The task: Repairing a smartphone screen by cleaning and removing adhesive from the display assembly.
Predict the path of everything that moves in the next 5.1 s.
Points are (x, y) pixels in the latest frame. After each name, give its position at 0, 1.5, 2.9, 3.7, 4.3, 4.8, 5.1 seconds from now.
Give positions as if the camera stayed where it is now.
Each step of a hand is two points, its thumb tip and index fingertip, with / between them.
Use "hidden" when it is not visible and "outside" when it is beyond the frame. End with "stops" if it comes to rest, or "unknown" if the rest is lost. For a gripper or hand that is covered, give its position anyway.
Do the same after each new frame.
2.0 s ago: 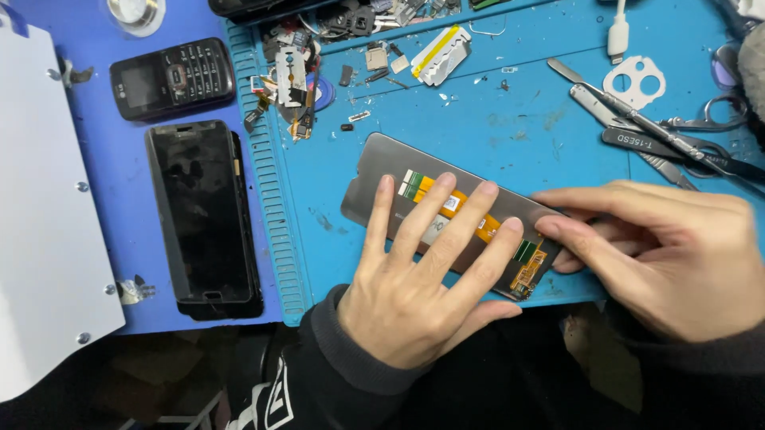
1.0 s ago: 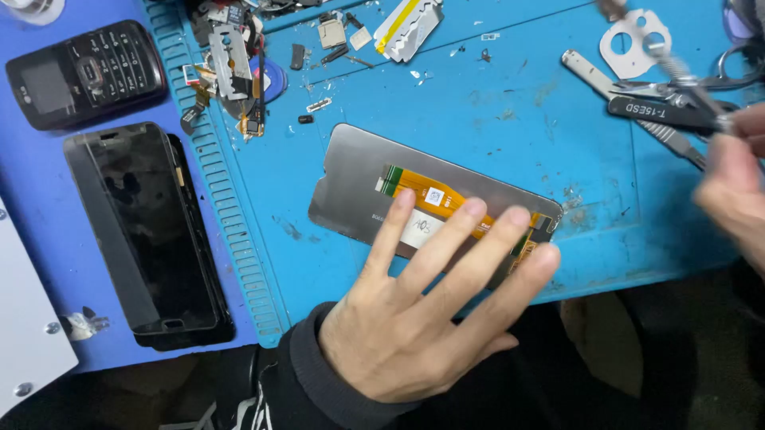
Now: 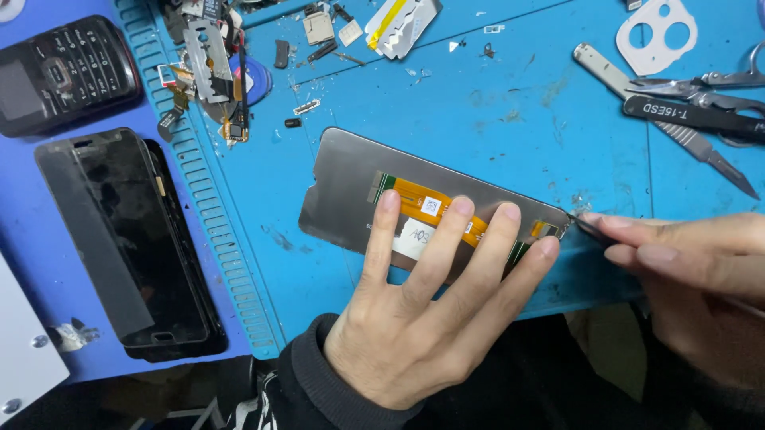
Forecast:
slim metal scraper knife: (717, 272) (709, 244) (667, 214) (678, 212) (654, 210) (626, 211) (683, 222)
left hand: (507, 291)/(550, 242) (500, 293)/(527, 240) (497, 295)/(516, 241) (500, 292)/(515, 240) (493, 289)/(508, 242) (489, 291)/(509, 240) (503, 288)/(515, 242)
right hand: (639, 244)/(642, 219) (642, 230)/(636, 227) (591, 217)/(591, 208) (579, 212)/(573, 203) (565, 206)/(559, 201) (555, 202)/(566, 195) (590, 218)/(580, 210)

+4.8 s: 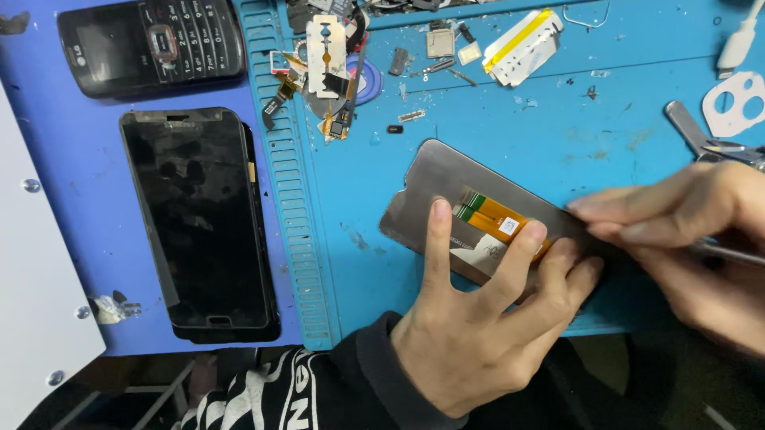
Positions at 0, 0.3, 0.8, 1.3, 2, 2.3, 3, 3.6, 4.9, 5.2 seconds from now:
phone display assembly with orange flex cable: (497, 231) (502, 229) (499, 230) (504, 233) (499, 232) (503, 232) (499, 234) (496, 235) (601, 268) (586, 262)
slim metal scraper knife: (720, 251) (748, 265) (737, 267) (731, 253) (720, 260) (723, 255) (690, 245) (721, 270) outside outside
left hand: (551, 306)/(580, 259) (567, 305)/(585, 262) (558, 313)/(589, 262) (558, 312)/(582, 264) (554, 312)/(579, 260) (552, 314)/(571, 265) (552, 313)/(564, 266) (561, 328)/(591, 267) (531, 314)/(539, 239) (560, 334)/(581, 281)
right hand: (618, 226)/(640, 223) (635, 244)/(632, 236) (646, 249)/(663, 243) (619, 228)/(650, 229) (616, 229)/(640, 229) (603, 219)/(627, 218) (598, 216)/(623, 220) (611, 230)/(620, 231) (722, 241)/(752, 252) (710, 246)/(698, 249)

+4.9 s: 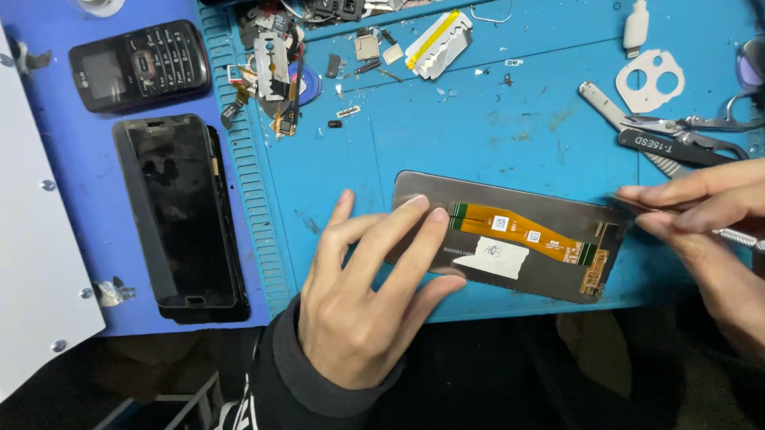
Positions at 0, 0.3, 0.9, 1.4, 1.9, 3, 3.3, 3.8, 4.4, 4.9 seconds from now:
phone display assembly with orange flex cable: (502, 236) (491, 232) (488, 235) (482, 232) (479, 227) (483, 232) (482, 235) (487, 236) (473, 234) (474, 235)
slim metal scraper knife: (741, 239) (748, 250) (682, 251) (625, 213) (649, 206) (552, 174) (551, 174) (543, 169) (630, 151) (613, 151)
left hand: (453, 285)/(440, 211) (475, 301)/(480, 247) (512, 289)/(525, 250) (504, 276)/(517, 233) (497, 263)/(499, 230) (491, 295)/(489, 251) (490, 299)/(487, 254) (500, 300)/(492, 265) (488, 279)/(490, 240) (489, 278)/(485, 236)
right hand: (656, 219)/(681, 227) (671, 231)/(658, 235) (612, 218)/(600, 231) (572, 196)/(577, 182) (581, 187)/(566, 197) (493, 176)/(497, 174) (486, 173)/(487, 180) (490, 174)/(481, 181) (573, 166)/(563, 166) (564, 157)/(565, 154)

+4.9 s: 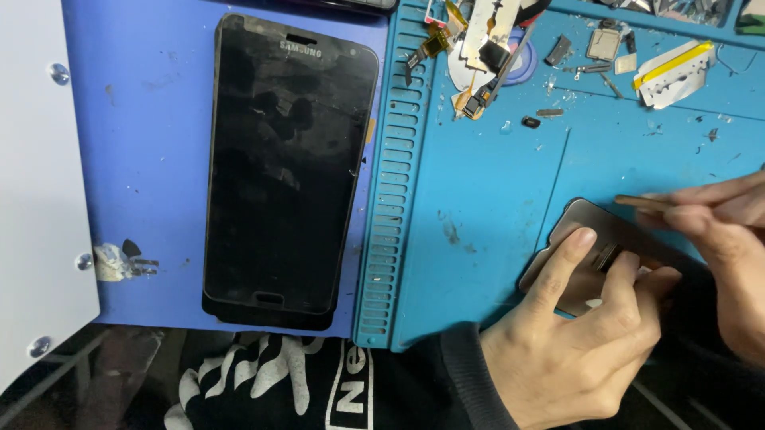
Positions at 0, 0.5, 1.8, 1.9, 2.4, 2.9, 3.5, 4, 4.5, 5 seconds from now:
slim metal scraper knife: (744, 220) (747, 211) (748, 211) (743, 206) (743, 210) (753, 216) (730, 203) (749, 206) (732, 200) (744, 206)
left hand: (634, 340)/(636, 290) (624, 356)/(610, 315) (618, 357)/(606, 322) (619, 355)/(606, 321) (619, 355)/(609, 316) (620, 361)/(611, 316) (621, 357)/(608, 320) (622, 357)/(612, 317) (628, 356)/(615, 316) (626, 358)/(610, 321)
right hand: (679, 208)/(678, 204) (651, 202)/(639, 214) (649, 199)/(651, 230) (644, 197)/(655, 223) (639, 196)/(648, 217) (653, 202)/(665, 214) (630, 196)/(651, 209) (637, 198)/(653, 217) (627, 190)/(671, 185) (638, 193)/(660, 202)

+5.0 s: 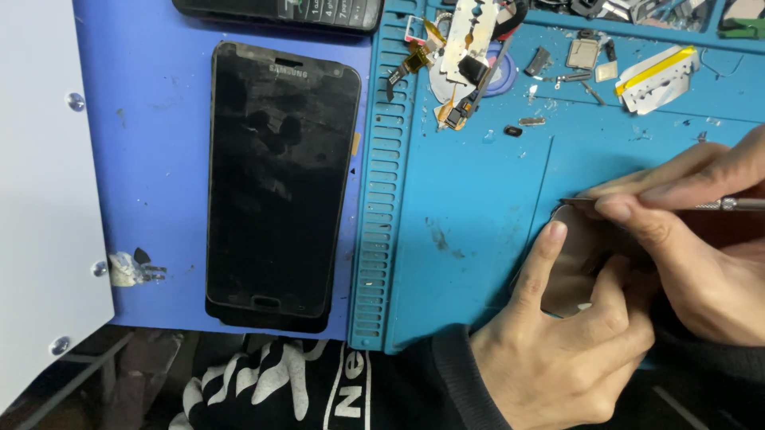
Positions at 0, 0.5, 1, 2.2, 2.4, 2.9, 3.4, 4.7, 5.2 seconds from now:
slim metal scraper knife: (724, 204) (728, 199) (733, 202) (732, 207) (737, 208) (735, 210) (738, 207) (736, 204) (733, 182)
right hand: (622, 194)/(644, 202) (617, 194)/(640, 212) (622, 196)/(636, 210) (612, 196)/(634, 207) (610, 195)/(624, 217) (618, 197)/(634, 214) (618, 195)/(635, 217) (617, 197)/(653, 205) (625, 183)/(655, 205)

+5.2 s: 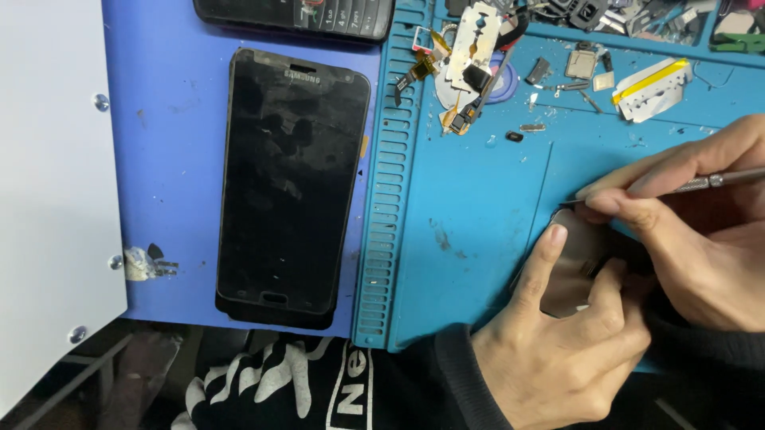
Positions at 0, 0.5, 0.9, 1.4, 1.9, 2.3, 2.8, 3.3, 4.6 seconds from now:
phone display assembly with orange flex cable: (601, 293) (576, 249) (679, 279) (700, 326) (734, 383) (754, 421) (628, 377) (598, 385) (609, 379)
slim metal scraper knife: (715, 180) outside outside outside outside outside outside outside outside
left hand: (619, 355)/(607, 316) (607, 271)/(638, 236) (677, 332)/(761, 314) (631, 377)/outside (736, 392)/outside outside (602, 412)/(640, 398) (605, 386)/(662, 357) (616, 401)/(656, 358)
right hand: (615, 182)/(644, 203) (599, 180)/(623, 169) outside outside outside outside outside outside (736, 283)/(711, 281)

